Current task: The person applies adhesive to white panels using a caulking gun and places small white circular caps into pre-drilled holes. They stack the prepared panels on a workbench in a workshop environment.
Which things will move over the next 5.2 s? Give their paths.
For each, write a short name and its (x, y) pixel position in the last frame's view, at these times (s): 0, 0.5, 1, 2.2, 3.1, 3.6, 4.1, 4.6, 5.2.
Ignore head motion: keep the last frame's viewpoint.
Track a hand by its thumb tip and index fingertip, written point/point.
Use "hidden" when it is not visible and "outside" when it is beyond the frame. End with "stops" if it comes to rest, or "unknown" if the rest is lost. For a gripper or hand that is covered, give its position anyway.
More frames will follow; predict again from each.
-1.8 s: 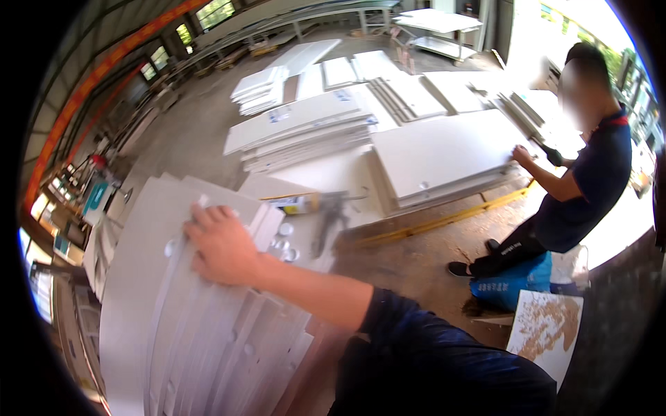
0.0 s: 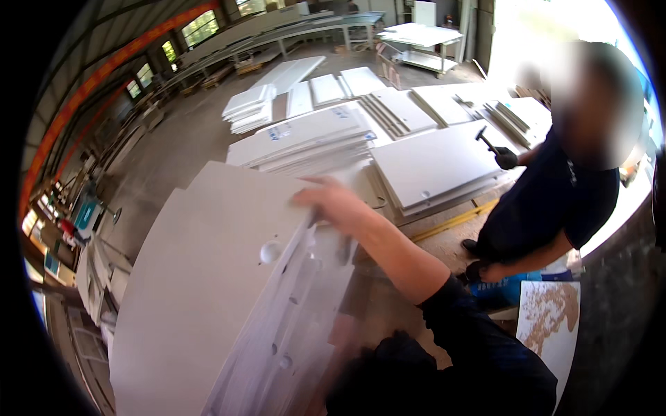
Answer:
large white panel with hinge holes: (203, 296) (263, 215) (368, 155) (451, 161) (448, 155) stops
yellow and black caulking gun: (332, 213) (332, 213) (332, 213) (332, 213) (332, 213) (317, 214) (317, 230) (300, 226) (279, 222)
right hand: (299, 194)/(293, 185) (411, 151)/(393, 145) (464, 181)/(457, 178) (488, 174)/(494, 175) (381, 188)/(373, 180) (343, 222)/(323, 208) (334, 248)/(316, 233) (329, 256)/(316, 245) (323, 262)/(312, 250)

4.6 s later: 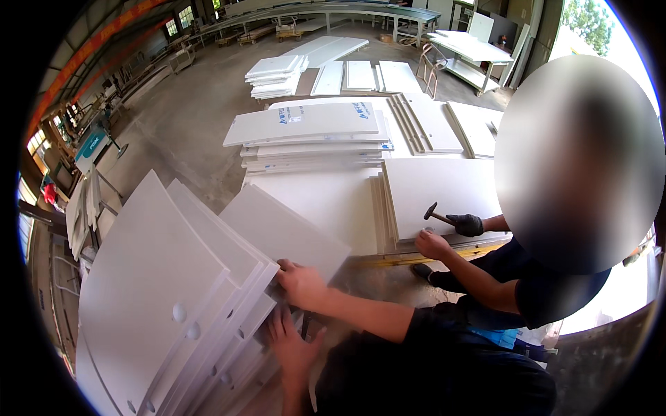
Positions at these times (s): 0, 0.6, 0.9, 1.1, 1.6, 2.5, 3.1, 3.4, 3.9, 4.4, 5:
yellow and black caulking gun: (262, 248) (242, 236) (250, 247) (256, 254) (273, 274) stops
narrow white panel with blue logos: (304, 122) (304, 122) (304, 122) (304, 122) (304, 122) (306, 124) (317, 127) (314, 122) (332, 139) (331, 151) (331, 158)
left hand: (313, 329)/(283, 307) (294, 332)/(274, 309) (296, 333)/(275, 309) (299, 332)/(277, 310) (326, 335)/(312, 320) (320, 296)/(313, 295) (315, 320)/(309, 314) (312, 332)/(305, 324) (322, 331)/(318, 324) (325, 333)/(320, 323) (327, 325)/(323, 318)
right hand: (287, 287)/(276, 272) (279, 290)/(272, 274) (278, 292)/(269, 276) (279, 294)/(271, 274) (322, 166)/(335, 144) (365, 147)/(365, 131) (345, 164)/(344, 155) (340, 161)/(338, 153) (367, 165)/(366, 164) (368, 196)/(366, 194) (364, 214)/(364, 212)

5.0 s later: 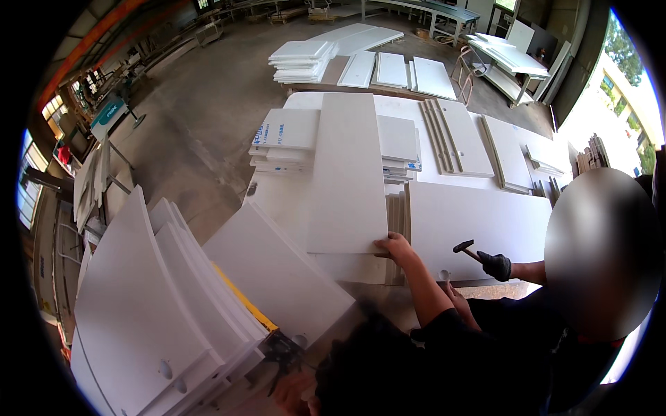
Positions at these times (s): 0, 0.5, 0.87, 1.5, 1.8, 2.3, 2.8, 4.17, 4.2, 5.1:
narrow white panel with blue logos: (349, 172) (346, 175) (350, 174) (359, 172) (357, 170) (333, 149) (316, 173) stops
left hand: (313, 396)/(311, 380) (325, 394)/(319, 379) (347, 380)/(337, 366) (358, 348)/(364, 342) (357, 346)/(363, 340) (351, 232)/(323, 219) (299, 236)/(292, 230) (323, 248)/(294, 232) stops
right hand: (376, 243)/(377, 238) (374, 242)/(372, 246) (375, 248)/(373, 250) (383, 247)/(379, 249) (372, 245)/(369, 241) (337, 242)/(346, 215) (338, 244)/(342, 224) (374, 216)/(374, 232) stops

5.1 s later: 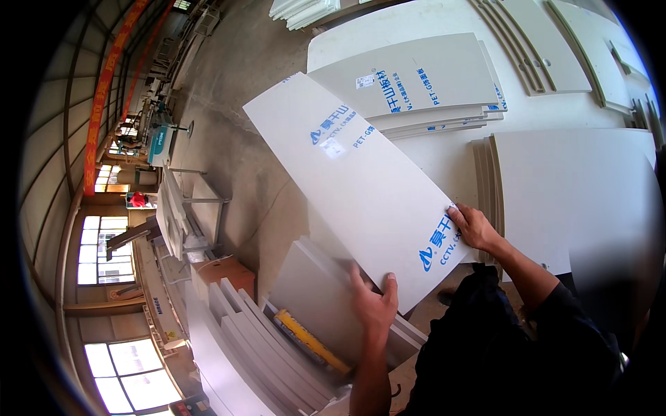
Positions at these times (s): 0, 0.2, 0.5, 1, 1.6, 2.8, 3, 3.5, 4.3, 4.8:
narrow white panel with blue logos: (357, 188) (357, 188) (357, 187) (359, 187) (367, 173) (591, 67) (597, 71) (558, 38) (544, 37) (544, 37)
white panel with blue lettering: (399, 78) (399, 78) (399, 78) (399, 78) (399, 78) (399, 78) (399, 78) (399, 78) (385, 85) (402, 91)
left hand: (392, 276)/(353, 264) (391, 276)/(352, 264) (392, 276)/(352, 264) (380, 279)/(348, 261) (378, 263)/(360, 250) (595, 117)/(591, 108) (595, 111)/(593, 104) (555, 176)/(554, 171) (441, 102)/(442, 114) (453, 116)/(456, 121)
right hand: (451, 208)/(453, 221) (451, 208)/(453, 221) (451, 208)/(454, 221) (447, 213)/(449, 222) (438, 248)/(431, 234) (636, 145)/(631, 127) (635, 138)/(629, 121) (596, 86)/(592, 86) (491, 93)/(494, 89) (502, 118)/(507, 114)

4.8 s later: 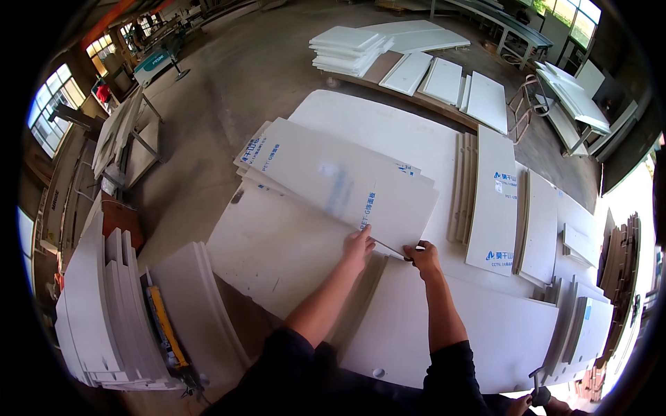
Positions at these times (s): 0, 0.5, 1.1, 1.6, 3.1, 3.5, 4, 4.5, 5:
white panel with blue lettering: (341, 185) (364, 217) (312, 272) (336, 247) (495, 204) stops
white printed panel with small drilled holes: (401, 166) (401, 166) (401, 166) (401, 166) (366, 181) (356, 178) (381, 212) (407, 298) (437, 301)
left hand: (367, 226)/(367, 230) (305, 213)/(330, 206) (338, 221)/(346, 229) (383, 224)/(395, 234) (363, 222)/(360, 227) (369, 223)/(354, 223) (340, 210)/(346, 214) (372, 216)/(382, 225) (385, 225)/(393, 235)
right hand: (406, 247)/(413, 246) (416, 317)/(427, 308) (438, 334)/(441, 328) (429, 357)/(446, 338) (481, 267)/(475, 264) (413, 230)/(416, 229) (417, 279)/(419, 268) (418, 353)/(418, 346) (421, 362)/(426, 348)

